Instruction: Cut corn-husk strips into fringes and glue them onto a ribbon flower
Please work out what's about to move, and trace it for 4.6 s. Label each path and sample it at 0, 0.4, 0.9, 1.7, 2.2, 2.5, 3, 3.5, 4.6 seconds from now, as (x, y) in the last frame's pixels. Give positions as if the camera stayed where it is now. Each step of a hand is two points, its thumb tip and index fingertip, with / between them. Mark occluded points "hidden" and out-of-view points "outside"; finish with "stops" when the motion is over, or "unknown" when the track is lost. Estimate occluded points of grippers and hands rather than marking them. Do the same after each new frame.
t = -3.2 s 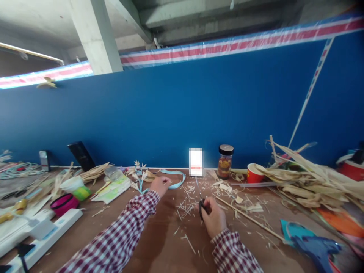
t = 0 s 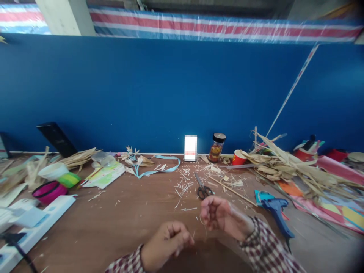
left hand: (188, 229)/(189, 241) (164, 192)/(167, 194) (155, 194)/(161, 190) (181, 215)/(181, 222) (169, 198)/(175, 196) (162, 202)/(188, 197) (204, 253)/(197, 206) (149, 202)/(152, 196) unknown
right hand: (226, 201)/(205, 204) (249, 249)/(238, 227) outside/(193, 261) outside/(182, 252) unknown

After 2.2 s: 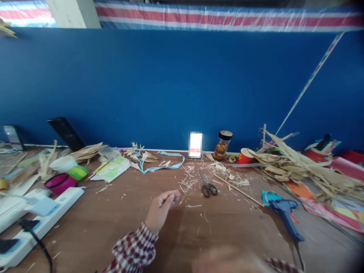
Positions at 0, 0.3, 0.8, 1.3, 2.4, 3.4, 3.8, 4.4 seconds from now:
husk flower with blue ribbon: (142, 165) (142, 165) (142, 165) (142, 165) hidden (171, 171) (175, 174) (177, 175)
left hand: (174, 194)/(180, 192) (167, 197)/(194, 194) (211, 250)/(203, 203) (154, 197)/(157, 191) unknown

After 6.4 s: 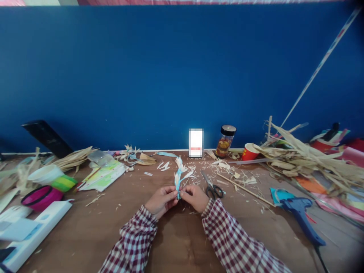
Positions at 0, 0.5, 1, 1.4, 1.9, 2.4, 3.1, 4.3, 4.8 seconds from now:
left hand: (179, 193)/(181, 190) (178, 192)/(178, 186) (176, 187)/(175, 188) (176, 181)/(175, 182) (179, 186)/(178, 184) (178, 185)/(178, 184) (180, 188)/(181, 185) (180, 187)/(181, 188) (184, 191)/(181, 189)
right hand: (180, 193)/(180, 198) (179, 197)/(181, 197) (179, 195)/(180, 199) (179, 189)/(179, 195) (180, 188)/(179, 191) (181, 187)/(179, 190) (183, 187)/(180, 189) (189, 182)/(184, 177) (184, 184)/(183, 184)

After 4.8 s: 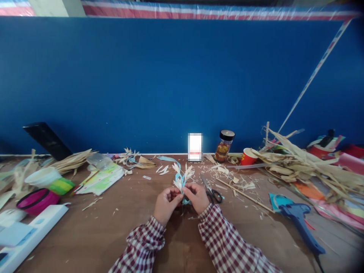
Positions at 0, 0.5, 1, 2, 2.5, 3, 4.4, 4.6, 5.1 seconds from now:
husk flower with blue ribbon: (183, 184) (182, 185) (183, 184) (181, 184) (178, 186) (182, 186) (176, 182) (178, 183) (183, 185)
left hand: (183, 196)/(180, 193) (184, 197)/(182, 195) (185, 198)/(183, 196) (180, 192)/(178, 193) (176, 188)/(174, 191) (182, 195)/(181, 194) (177, 191)/(175, 189) (181, 194)/(178, 193) (184, 197)/(181, 196)

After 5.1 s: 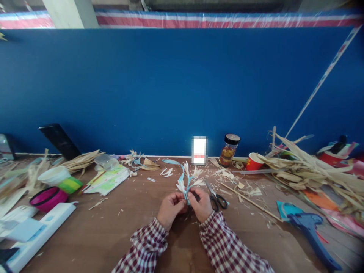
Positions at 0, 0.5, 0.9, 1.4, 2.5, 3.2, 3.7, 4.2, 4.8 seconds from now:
husk flower with blue ribbon: (187, 188) (187, 188) (183, 186) (182, 184) (181, 186) (177, 184) (181, 189) (178, 189) (177, 184)
left hand: (189, 200)/(186, 199) (187, 198)/(184, 199) (184, 195)/(182, 195) (183, 195)/(181, 192) (183, 196)/(179, 194) (181, 195)/(178, 192) (183, 199)/(181, 201) (181, 197)/(180, 201) (180, 194)/(179, 192)
right hand: (189, 192)/(186, 192) (189, 193)/(186, 193) (189, 192)/(184, 191) (187, 195)/(184, 196) (185, 195)/(187, 193) (189, 191)/(190, 189) (187, 195)/(187, 201) (189, 190)/(189, 194) (189, 194)/(188, 195)

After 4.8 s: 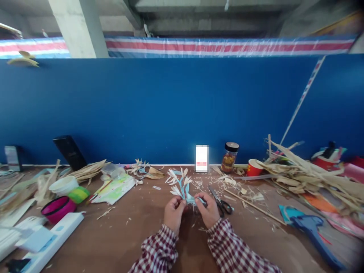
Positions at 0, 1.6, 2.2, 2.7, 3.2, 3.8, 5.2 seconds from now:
husk flower with blue ribbon: (183, 190) (154, 194) stops
small fringed corn-husk piece: hidden (173, 178) (184, 201) (197, 199) (190, 197) (186, 198) (193, 195)
small fringed corn-husk piece: hidden (172, 180) (172, 180) (172, 180) (172, 180) (174, 181) (205, 220)
left hand: (186, 199)/(185, 198) (133, 239)/(138, 222) unknown
right hand: (195, 199)/(194, 200) (176, 178)/(175, 180) (188, 203)/(189, 204) (201, 201)/(202, 205) (196, 206)/(197, 209) (177, 181)/(176, 179) (216, 213)/(212, 210)

